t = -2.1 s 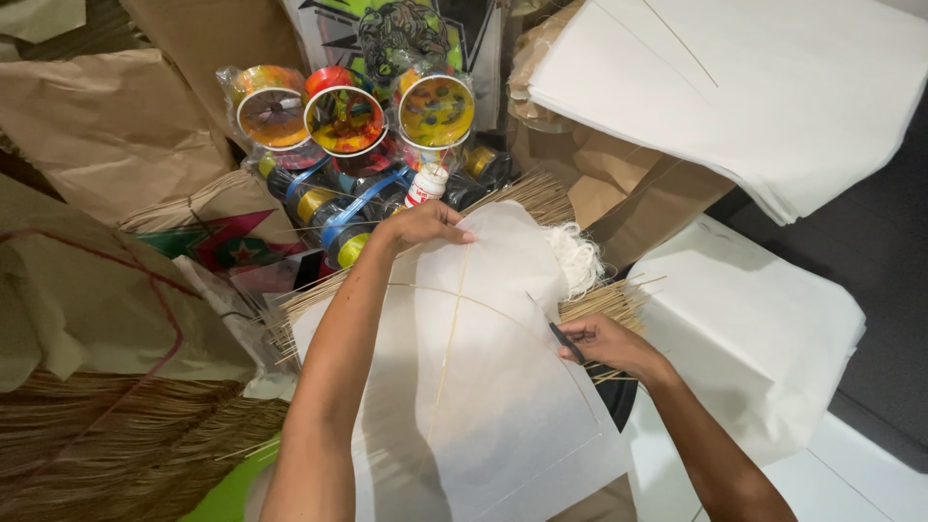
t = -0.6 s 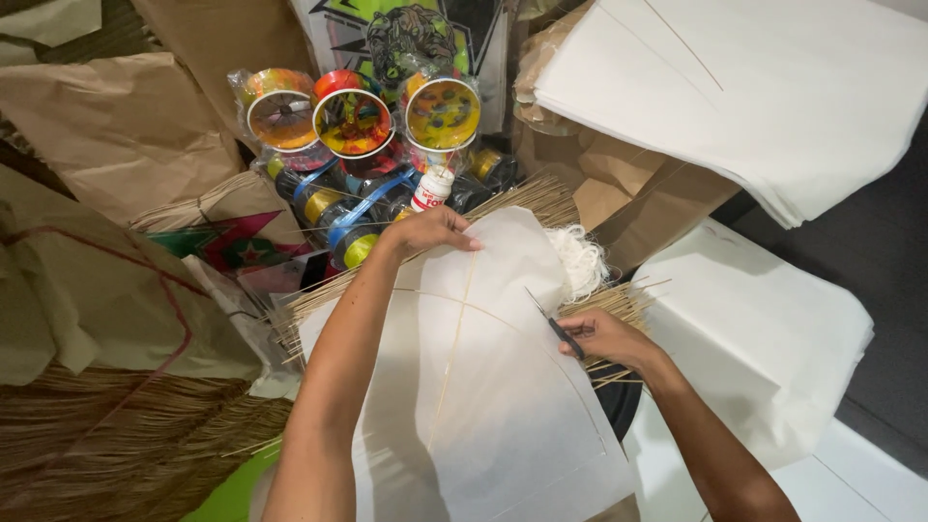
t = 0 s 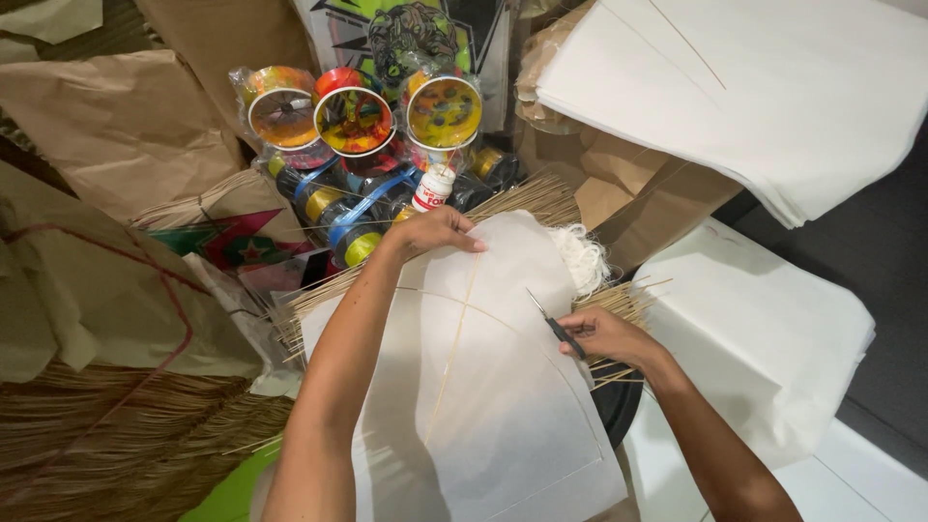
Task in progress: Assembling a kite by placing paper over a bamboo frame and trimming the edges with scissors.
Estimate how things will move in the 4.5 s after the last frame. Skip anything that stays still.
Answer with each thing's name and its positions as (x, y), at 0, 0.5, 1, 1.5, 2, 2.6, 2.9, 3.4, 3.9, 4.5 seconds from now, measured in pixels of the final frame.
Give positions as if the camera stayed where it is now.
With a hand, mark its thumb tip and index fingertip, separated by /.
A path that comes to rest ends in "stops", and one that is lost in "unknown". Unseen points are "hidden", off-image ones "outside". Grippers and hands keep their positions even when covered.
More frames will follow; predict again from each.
black-handled scissors: (557, 328) (558, 325) (555, 322) (552, 319) (549, 316) (548, 316) (548, 314) (545, 311) (542, 307) (538, 302)
left hand: (478, 245)/(481, 242) (484, 248)/(488, 243) (481, 247)/(484, 244) (483, 249)/(485, 245) (487, 254)/(490, 249) (489, 257)/(493, 252) (489, 258)/(493, 252) (489, 260)/(496, 255) stops
right hand: (551, 351)/(540, 329) (551, 350)/(541, 325) (550, 347)/(539, 324) (547, 342)/(537, 320) (544, 342)/(534, 320) (541, 336)/(531, 316) (543, 339)/(531, 316) (538, 333)/(528, 314) (536, 331)/(525, 307) (533, 327)/(525, 303)

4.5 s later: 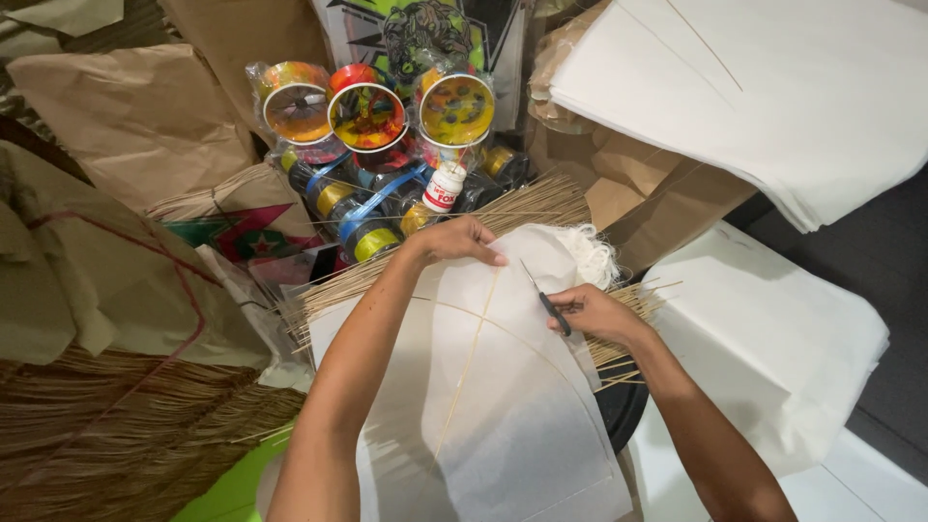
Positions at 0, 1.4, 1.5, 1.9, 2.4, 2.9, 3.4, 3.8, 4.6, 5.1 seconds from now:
black-handled scissors: (547, 302) (546, 294) (545, 294) (543, 290) (543, 289) (549, 287) (598, 281) (567, 294) (545, 292) (545, 290)
left hand: (504, 262)/(507, 258) (501, 262)/(503, 256) (507, 267)/(510, 261) (509, 268)/(511, 263) (508, 269)/(511, 263) (507, 268)/(510, 264) (510, 274)/(515, 268) (513, 277)/(526, 263) stops
right hand: (541, 326)/(533, 302) (541, 318)/(532, 296) (540, 318)/(530, 296) (539, 314)/(529, 292) (540, 312)/(527, 288) (548, 306)/(538, 307) (606, 302)/(590, 312) (570, 309)/(569, 324) (548, 311)/(535, 305) (545, 311)/(532, 300)

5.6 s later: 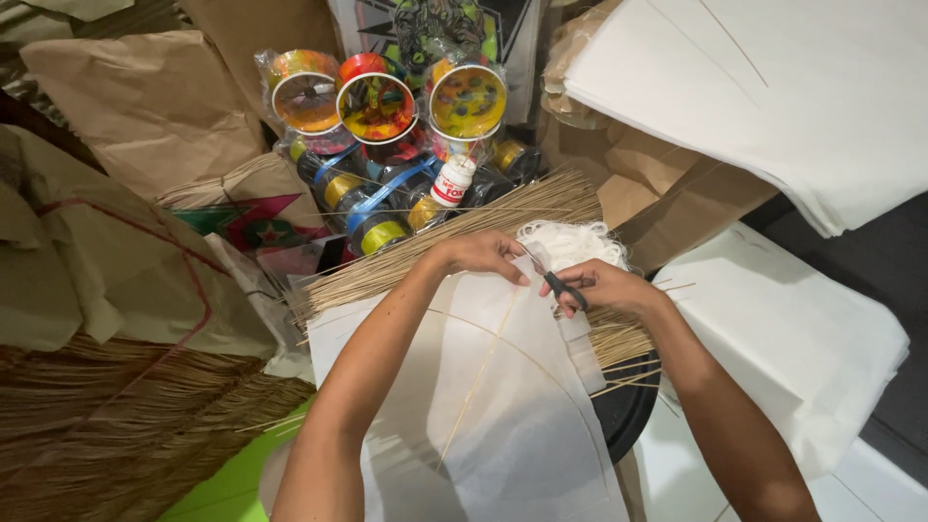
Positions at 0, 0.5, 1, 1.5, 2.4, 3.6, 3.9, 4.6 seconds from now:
white paper kite with bamboo frame: (467, 396) (460, 389) (450, 381) (447, 402) (439, 415) stops
black-handled scissors: (555, 283) (573, 273) (582, 307) (589, 259) hidden (571, 265) stops
white paper offcut strip: (580, 345) (570, 319) (572, 330) (572, 330) (541, 318) (467, 301) stops
left hand: (519, 275)/(524, 265) (501, 266)/(506, 258) (471, 250)/(473, 235) (510, 263)/(509, 263) (532, 275)/(541, 258) (463, 285)/(464, 279) (467, 286)/(464, 282) (472, 283)/(464, 275)
right hand: (555, 302)/(541, 294) (564, 293)/(556, 272) (587, 331)/(576, 308) (584, 286)/(598, 276) (545, 273)/(545, 246) (472, 291)/(472, 276) (477, 293)/(471, 282) (471, 304)/(475, 290)

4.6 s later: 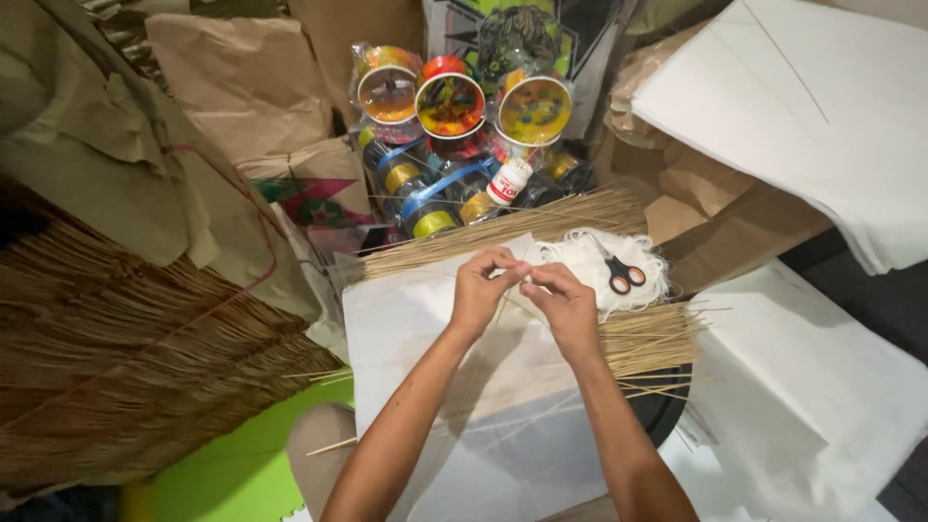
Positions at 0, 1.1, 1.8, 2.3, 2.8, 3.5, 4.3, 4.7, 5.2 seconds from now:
white paper kite with bamboo frame: (473, 391) (473, 391) (477, 377) (481, 373) (490, 363) (507, 359) (485, 331) (477, 335) (477, 313)
black-handled scissors: (618, 268) (618, 268) (618, 268) (618, 268) (618, 268) (618, 268) (617, 261) (619, 262) (636, 257)
left hand: (526, 268)/(519, 260) (514, 283)/(516, 270) (483, 265)/(485, 242) (488, 255)/(487, 252) (472, 260)/(468, 248) (445, 273)/(443, 264) (406, 250)/(402, 246) (393, 260)/(390, 256) (387, 252)/(384, 252)
right hand: (523, 286)/(528, 274) (534, 280)/(535, 269) (560, 298)/(568, 277) (553, 312)/(562, 282) (558, 313)/(571, 277) (580, 303)/(585, 269) (612, 284)/(611, 263) (624, 278)/(628, 263) (639, 271)/(645, 256)

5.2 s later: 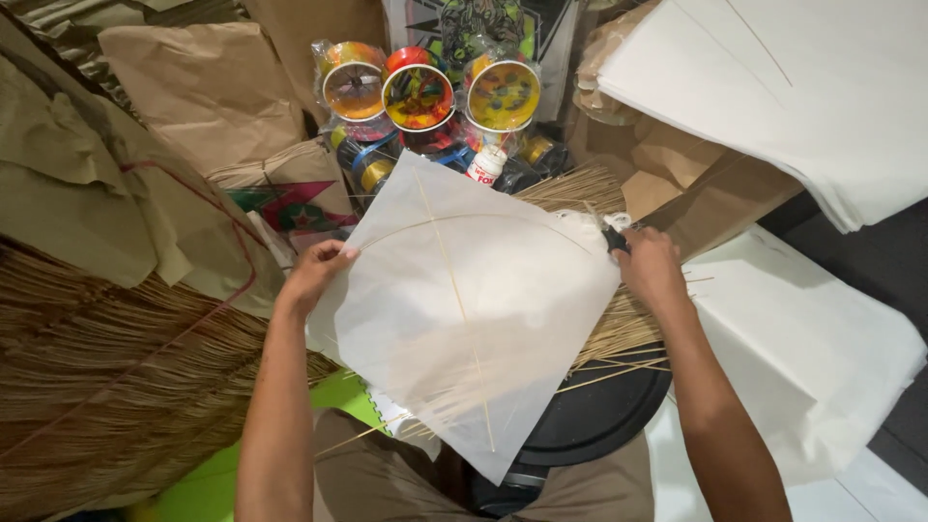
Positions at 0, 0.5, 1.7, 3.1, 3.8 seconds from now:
white paper kite with bamboo frame: (461, 307) (457, 292) (461, 288) (469, 290) (470, 291)
black-handled scissors: (613, 238) (638, 250) (619, 404) (607, 431) (607, 430)
left hand: (363, 254)/(360, 254) (352, 265)/(348, 267) (561, 376)/(579, 354) (567, 371)/(578, 359) (569, 374)/(578, 361)
right hand: (618, 252)/(623, 236) (634, 282)/(648, 249) (612, 418)/(596, 406) (600, 451)/(580, 440) (618, 474)/(582, 439)

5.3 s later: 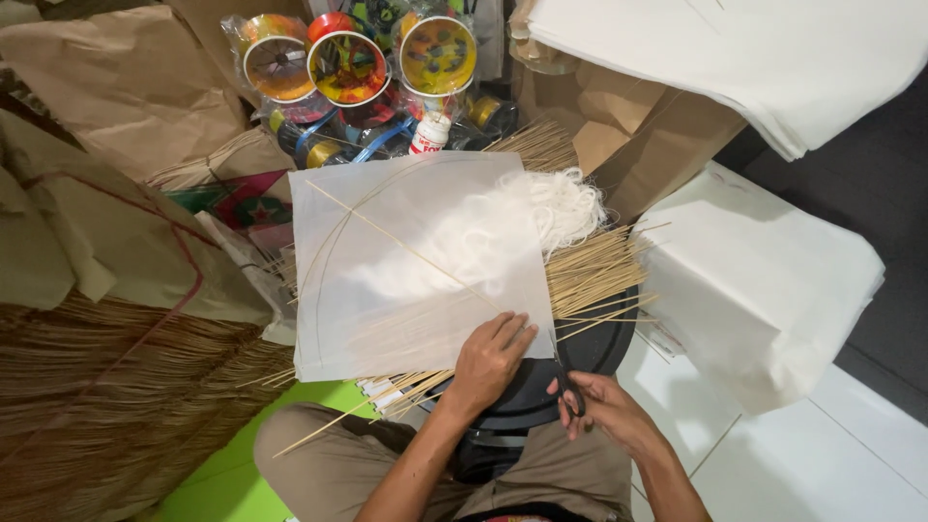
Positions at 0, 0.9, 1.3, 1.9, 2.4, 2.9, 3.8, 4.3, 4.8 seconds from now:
left hand: (528, 340)/(534, 327) (531, 342)/(539, 331) (529, 344)/(537, 332) (530, 345)/(538, 334) (531, 347)/(539, 336) (533, 350)/(542, 339) (537, 355)/(543, 343) (538, 358)/(547, 347) (538, 360)/(548, 349)
right hand: (559, 391)/(548, 397) (585, 418)/(552, 402) (564, 391)/(547, 398) (566, 391)/(549, 397) (562, 393)/(551, 399) (562, 384)/(550, 395) (566, 388)/(551, 389) (564, 381)/(550, 382) (561, 379)/(557, 390)

